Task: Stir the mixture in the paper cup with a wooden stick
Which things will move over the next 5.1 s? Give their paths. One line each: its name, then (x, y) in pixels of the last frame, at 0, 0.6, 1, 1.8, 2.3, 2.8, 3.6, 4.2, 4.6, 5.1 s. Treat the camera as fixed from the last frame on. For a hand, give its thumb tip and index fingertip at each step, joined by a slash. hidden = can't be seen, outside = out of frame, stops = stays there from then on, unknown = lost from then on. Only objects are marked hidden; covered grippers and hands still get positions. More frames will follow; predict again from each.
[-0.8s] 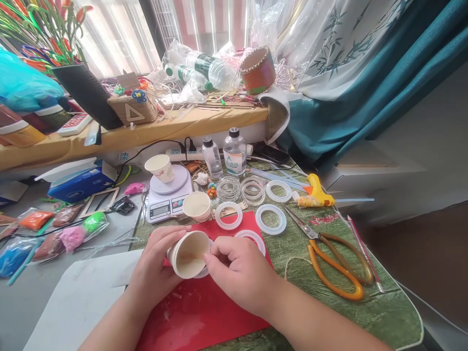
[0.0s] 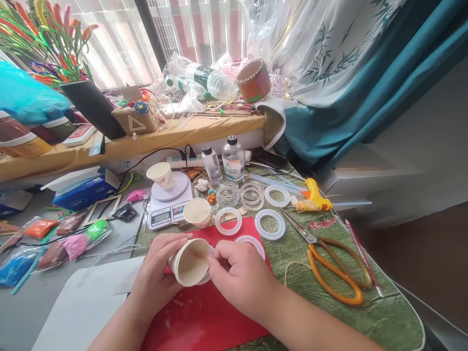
left hand: (194, 263)/(188, 241) (195, 262)/(189, 242) (194, 261)/(189, 242) (197, 263)/(191, 243) (196, 263)/(191, 242) (196, 263)/(191, 242) (197, 263)/(192, 241) (196, 278)/(188, 245) (197, 271)/(191, 244) (194, 265)/(188, 242)

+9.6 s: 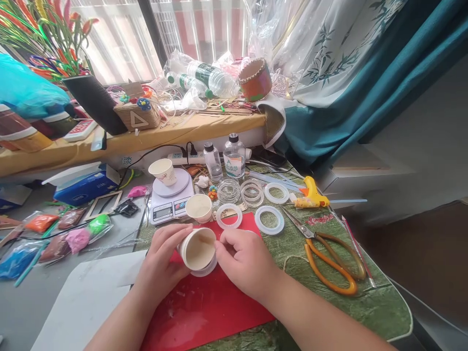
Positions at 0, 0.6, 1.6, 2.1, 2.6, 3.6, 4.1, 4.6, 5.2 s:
left hand: (193, 252)/(192, 230) (197, 254)/(196, 230) (199, 261)/(198, 234) (200, 264)/(197, 232) (200, 263)/(197, 233) (190, 251)/(192, 231) stops
right hand: (215, 249)/(226, 261) (214, 246)/(228, 264) (219, 243)/(236, 262) (219, 244)/(232, 264) (218, 245)/(231, 263) (217, 246)/(228, 259) stops

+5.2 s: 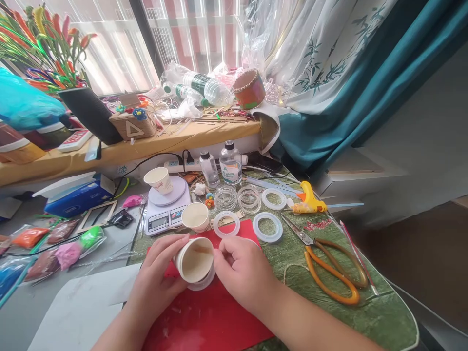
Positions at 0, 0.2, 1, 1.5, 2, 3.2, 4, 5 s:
wooden stirring stick: (205, 251) (204, 254) (205, 254) (204, 255) (197, 264) (204, 255) (203, 260) (202, 251)
right hand: (213, 259)/(224, 273) (213, 261)/(224, 274) (211, 261)/(221, 275) (216, 259)/(226, 278) (208, 268)/(218, 282) (213, 264)/(226, 278) (212, 260)/(224, 274) (211, 258)/(221, 273)

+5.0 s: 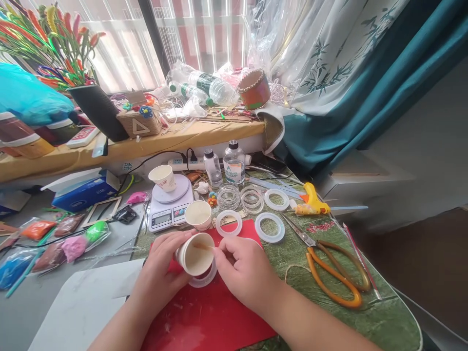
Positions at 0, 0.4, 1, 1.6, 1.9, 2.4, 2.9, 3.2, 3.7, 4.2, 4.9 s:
wooden stirring stick: (205, 247) (202, 254) (204, 255) (204, 250) (205, 251) (203, 258) (207, 251) (204, 250) (208, 253) (200, 254) (208, 250)

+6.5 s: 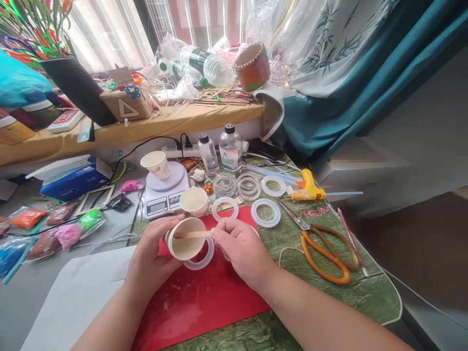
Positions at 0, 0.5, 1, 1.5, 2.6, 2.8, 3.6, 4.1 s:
white paper cup: (187, 239) (188, 236) (191, 242) (185, 250) (186, 252) (187, 252) stops
wooden stirring stick: (194, 234) (199, 229) (196, 246) (193, 252) (193, 249) (194, 246) (198, 240) (193, 246)
left hand: (187, 243)/(182, 223) (187, 243)/(182, 221) (191, 249)/(184, 225) (194, 248)/(173, 240) (191, 246)/(189, 228) stops
right hand: (208, 229)/(221, 242) (213, 226)/(224, 241) (207, 248)/(217, 260) (205, 255)/(221, 267) (204, 257)/(221, 267) (205, 253)/(221, 265) (205, 247)/(220, 258) (206, 246)/(218, 257)

